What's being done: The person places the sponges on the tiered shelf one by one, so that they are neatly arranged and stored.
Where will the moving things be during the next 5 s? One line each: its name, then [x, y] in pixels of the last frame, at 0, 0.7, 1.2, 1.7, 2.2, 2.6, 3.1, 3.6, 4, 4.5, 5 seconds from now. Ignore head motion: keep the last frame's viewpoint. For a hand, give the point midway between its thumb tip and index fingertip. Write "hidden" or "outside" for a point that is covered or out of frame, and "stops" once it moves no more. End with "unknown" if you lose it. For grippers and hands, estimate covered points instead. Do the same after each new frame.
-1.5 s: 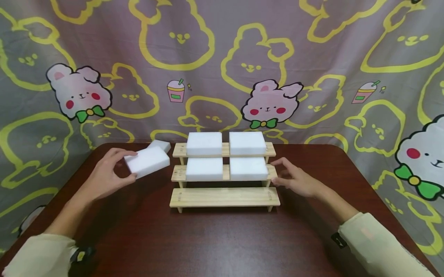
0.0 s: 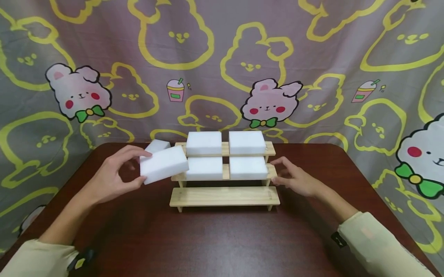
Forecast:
white rectangular sponge: [164, 164] [196, 172] [207, 177] [217, 181] [224, 185] [235, 195] [244, 203] [247, 202] [247, 202] [247, 201] [247, 195]
left hand: [148, 169] [178, 178] [191, 181] [199, 183] [207, 187] [219, 198] [227, 207] [233, 207] [233, 208] [232, 205] [234, 200]

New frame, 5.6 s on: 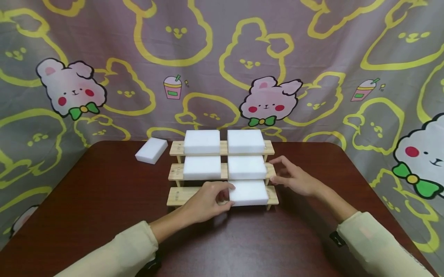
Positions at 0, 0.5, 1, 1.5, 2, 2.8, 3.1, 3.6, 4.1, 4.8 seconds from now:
white rectangular sponge: [151, 150] [151, 150] [151, 150] [151, 150] [151, 150] [151, 150] [151, 150] [153, 150] [152, 160] [149, 175]
left hand: [234, 197] [234, 196] [233, 196] [220, 197] [195, 177] [159, 151] [153, 150] [150, 153] [149, 162] [146, 177]

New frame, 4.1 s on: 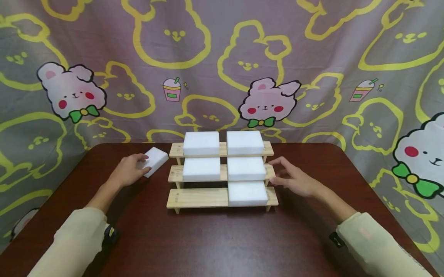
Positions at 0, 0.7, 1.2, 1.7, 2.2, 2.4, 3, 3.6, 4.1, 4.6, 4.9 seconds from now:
white rectangular sponge: [152, 162] [149, 177] [148, 177] [142, 173] [137, 176] [138, 176] [136, 185] [145, 191] [147, 193] [157, 196] [170, 201]
left hand: [148, 164] [146, 178] [142, 182] [134, 179] [128, 180] [127, 180] [124, 189] [135, 192] [135, 193] [146, 197] [160, 202]

